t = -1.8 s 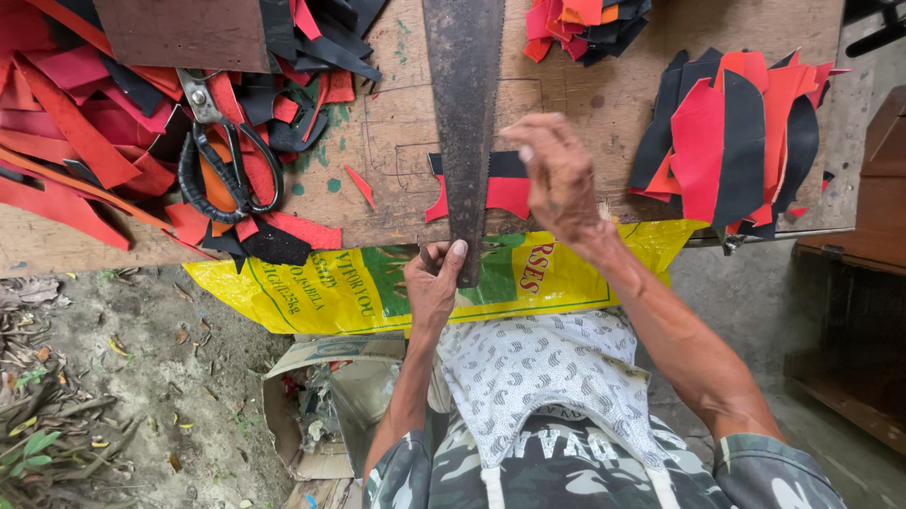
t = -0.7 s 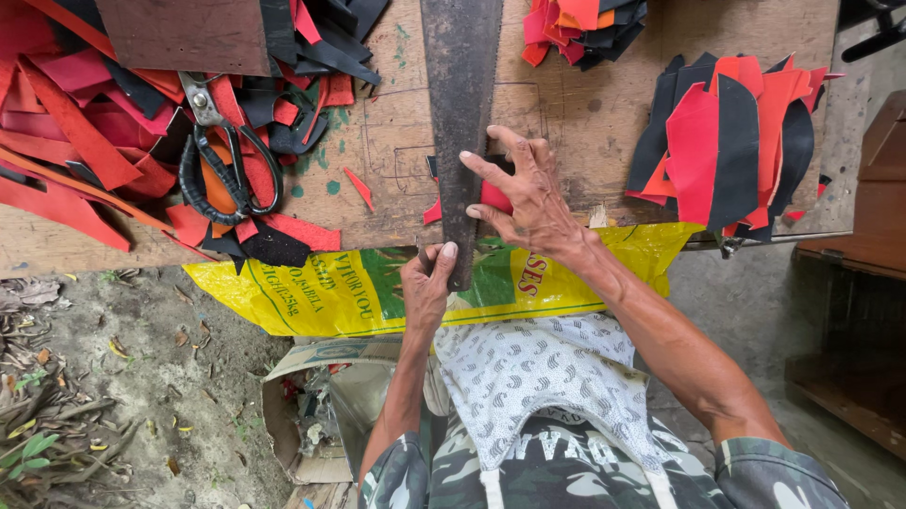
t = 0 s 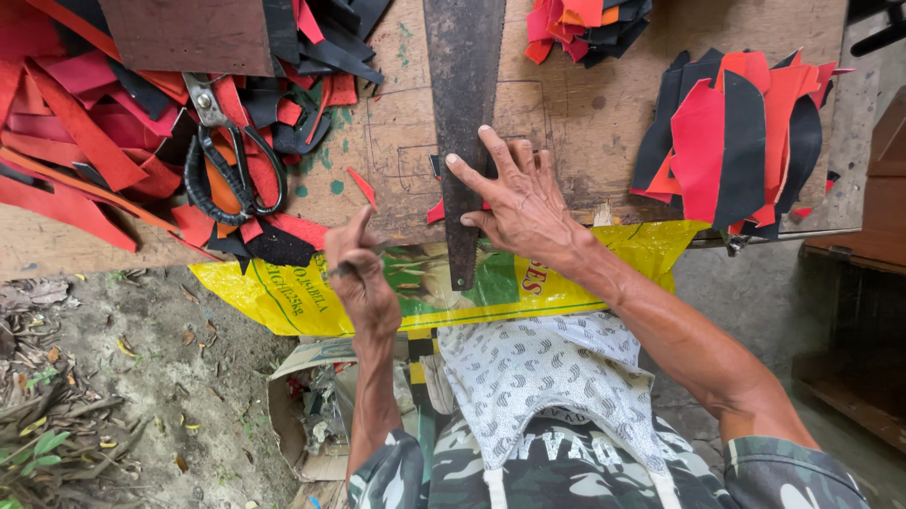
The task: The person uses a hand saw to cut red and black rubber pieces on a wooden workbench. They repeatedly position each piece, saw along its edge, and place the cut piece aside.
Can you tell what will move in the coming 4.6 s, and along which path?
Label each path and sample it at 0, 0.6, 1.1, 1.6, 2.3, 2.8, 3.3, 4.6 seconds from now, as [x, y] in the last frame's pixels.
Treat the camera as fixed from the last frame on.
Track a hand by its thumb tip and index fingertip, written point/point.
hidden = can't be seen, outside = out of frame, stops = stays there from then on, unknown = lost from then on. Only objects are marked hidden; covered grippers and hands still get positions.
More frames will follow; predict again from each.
hand saw blade: [463, 102] [465, 98] [466, 96] [466, 97] [462, 99] [453, 94] [385, 103] [438, 104]
small flat knife blade: [344, 270] [405, 192] [429, 205] [426, 251] [439, 277] [362, 273] [288, 269] [400, 284]
left hand: [359, 248]/[368, 211] [426, 165]/[426, 175] [433, 181]/[434, 179] [437, 214]/[435, 229] [445, 244]/[440, 243] [447, 260]/[451, 262] [330, 252]/[338, 253] [441, 273]/[447, 284]
right hand: [468, 225]/[453, 163] [473, 222]/[455, 160] [473, 220]/[455, 158] [472, 221]/[455, 158] [469, 219]/[452, 161] [476, 199]/[476, 142] [513, 177]/[526, 161] [499, 217]/[493, 128]

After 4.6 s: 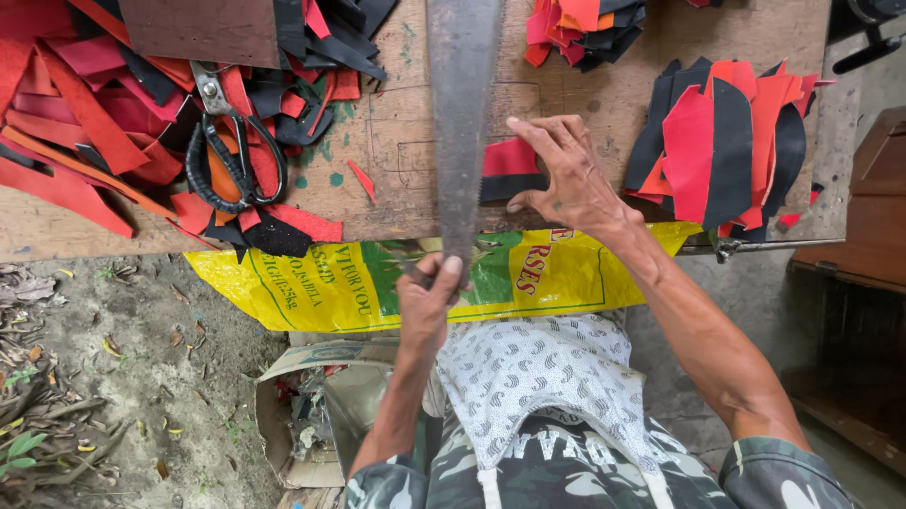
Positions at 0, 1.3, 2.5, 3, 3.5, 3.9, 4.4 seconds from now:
hand saw blade: [462, 99] [503, 102] stops
small flat knife blade: [415, 273] [441, 254] [383, 259] [408, 230] [441, 209] [448, 205] [472, 255]
red and black rubber strip: [498, 173] [518, 168] stops
left hand: [456, 264]/[460, 275] [477, 247]/[482, 250] [404, 234]/[414, 204] [426, 208]/[420, 213] [461, 167]/[459, 168] [466, 167]/[465, 169] [477, 215]/[473, 212]
right hand: [515, 212]/[515, 124] [491, 193]/[491, 151] [492, 195]/[485, 155] [493, 209]/[484, 158] stops

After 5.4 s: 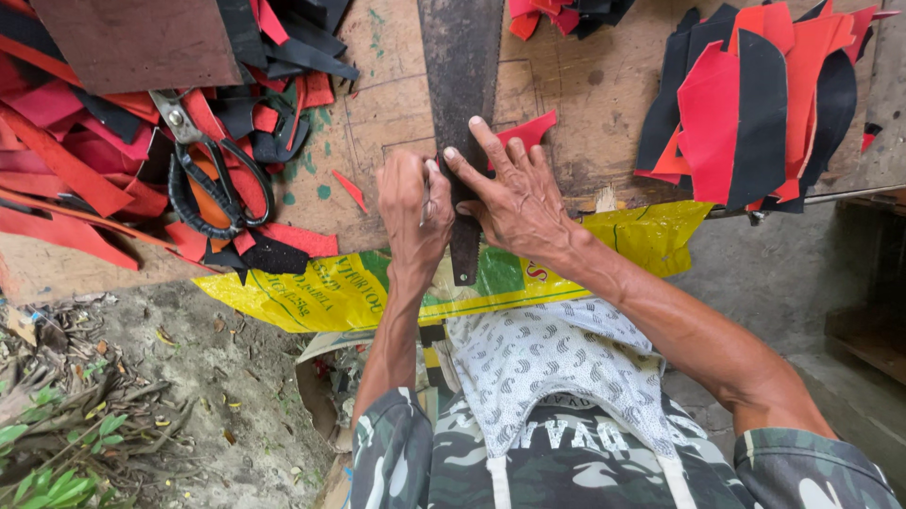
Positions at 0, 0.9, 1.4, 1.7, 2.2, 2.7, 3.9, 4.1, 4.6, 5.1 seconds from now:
hand saw blade: [463, 88] [428, 78] [350, 59] [369, 25] [343, 30] [361, 39] [330, 88] [386, 92] [440, 96] [439, 102]
small flat knife blade: [425, 201] hidden hidden [280, 269] [284, 277] [320, 266] [295, 276] [342, 278] [421, 272] [418, 271]
red and black rubber strip: [495, 158] [478, 160] [476, 177] [689, 137] [664, 133] stops
scalloped orange-red and black rubber piece: hidden hidden outside outside outside outside [460, 151] [454, 151] [447, 156] [447, 156]
left hand: [434, 173]/[430, 174] [405, 248]/[413, 252] [294, 254]/[307, 263] [317, 245]/[321, 239] [322, 257]/[327, 251] [348, 246]/[360, 255] [324, 272]/[340, 261] [378, 269]/[386, 261] [455, 260]/[462, 252] [451, 259]/[455, 250]
right hand: [470, 209]/[452, 157] [489, 181]/[481, 148] [488, 186]/[489, 153] [735, 138]/[786, 81] outside [579, 37]/[588, 16] [518, 187]/[502, 157] [509, 187]/[495, 160] [488, 190]/[476, 139] [488, 188]/[452, 135]

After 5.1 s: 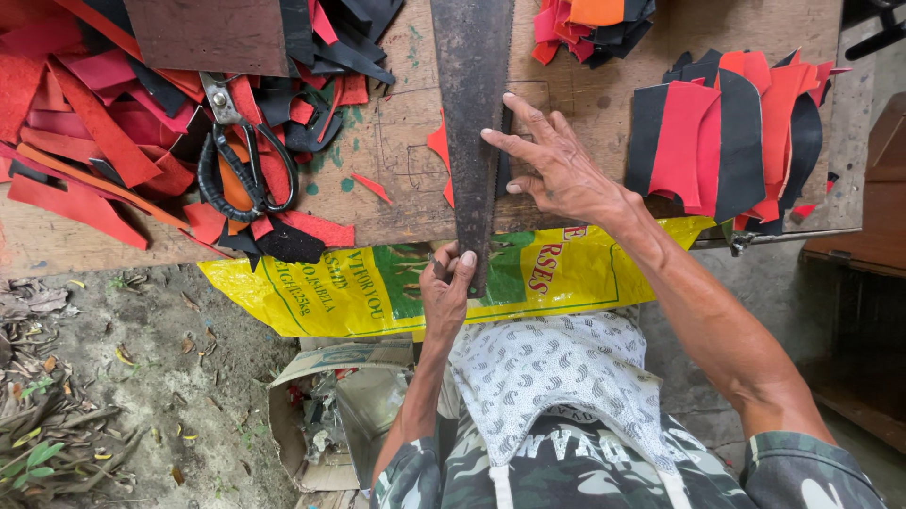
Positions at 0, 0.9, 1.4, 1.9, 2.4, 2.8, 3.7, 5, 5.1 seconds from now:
small flat knife blade: [436, 266] [438, 266] [439, 266] [403, 237] [413, 239] [429, 178] [448, 163] [428, 177] [427, 176]
left hand: [470, 254]/[472, 248] [474, 255]/[473, 248] [475, 256]/[475, 248] [419, 215]/[408, 189] [424, 210]/[419, 221] [444, 129]/[444, 148] [450, 127]/[449, 130] [444, 129]/[445, 152] [444, 127]/[445, 148]
right hand: [511, 188]/[485, 134] [513, 190]/[487, 134] [498, 192]/[489, 136] [485, 205]/[466, 129] [487, 215]/[468, 131] stops

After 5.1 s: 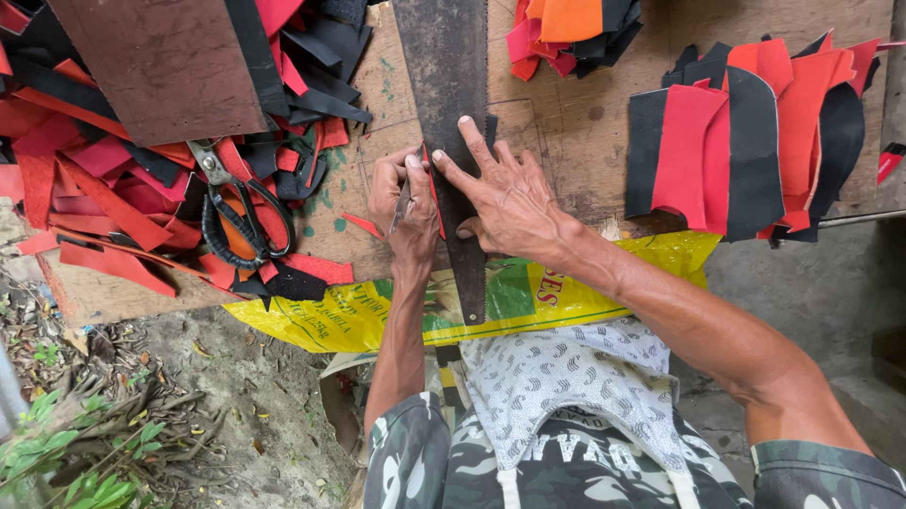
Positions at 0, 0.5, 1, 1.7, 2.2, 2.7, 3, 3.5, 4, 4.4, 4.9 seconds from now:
hand saw blade: [454, 124] [456, 122] [448, 127] [360, 136] [338, 139] [335, 136] [347, 133] [415, 124] [450, 113] stops
small flat knife blade: [399, 208] [436, 268] [365, 279] [275, 294] [262, 292] [260, 291] [272, 291] [394, 295] [433, 284] [432, 280] [431, 275]
scalloped orange-red and black rubber piece: [456, 181] [456, 181] [456, 181] [471, 166] [464, 188] [463, 185] [461, 186] [462, 186] [476, 181] stops
left hand: [412, 157]/[417, 176] [441, 230]/[437, 230] [459, 289]/[459, 295] [310, 284]/[321, 279] [293, 283]/[303, 293] [292, 283]/[299, 298] [308, 283]/[312, 302] [429, 292]/[437, 295] [462, 282]/[467, 283] [464, 277]/[468, 274] [464, 272]/[468, 270]
right hand: [474, 235]/[440, 155] [475, 233]/[440, 153] [456, 213]/[456, 142] [516, 178]/[525, 163] [542, 187]/[531, 163] [502, 196]/[503, 154] [506, 181]/[499, 152] [510, 177]/[503, 155] [528, 164]/[512, 143] [485, 189]/[471, 179] [459, 200]/[449, 165]

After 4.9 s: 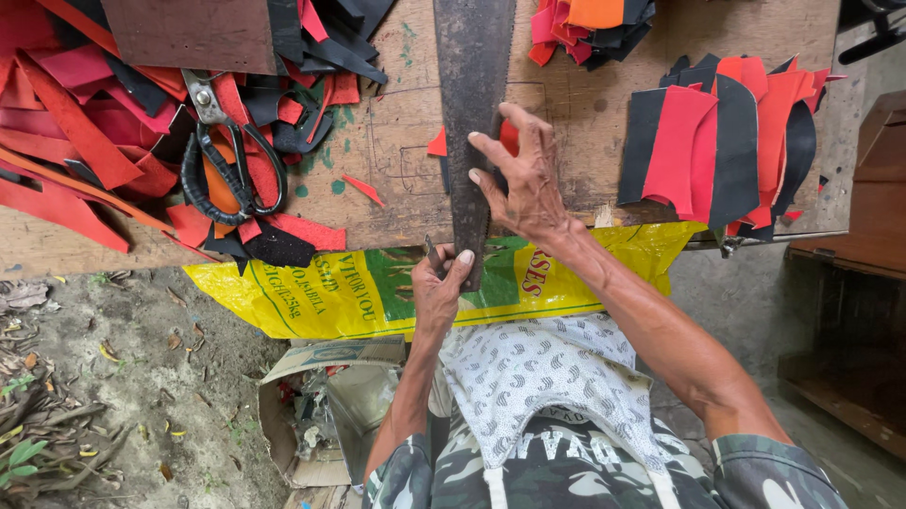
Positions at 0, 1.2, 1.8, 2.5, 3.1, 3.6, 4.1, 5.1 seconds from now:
small flat knife blade: [433, 256] [428, 257] [430, 258] [432, 258] [390, 237] [407, 197] [418, 180] [457, 258]
left hand: [468, 255]/[469, 255] [463, 252]/[469, 256] [467, 253]/[472, 260] [468, 255]/[473, 258] [403, 219]/[396, 199] [431, 165]/[429, 162] [442, 144]/[438, 147] [461, 224]/[457, 222]
right hand: [478, 175]/[476, 137] [471, 185]/[466, 137] [472, 183]/[463, 136] [473, 186]/[467, 144] [473, 209]/[469, 143] stops

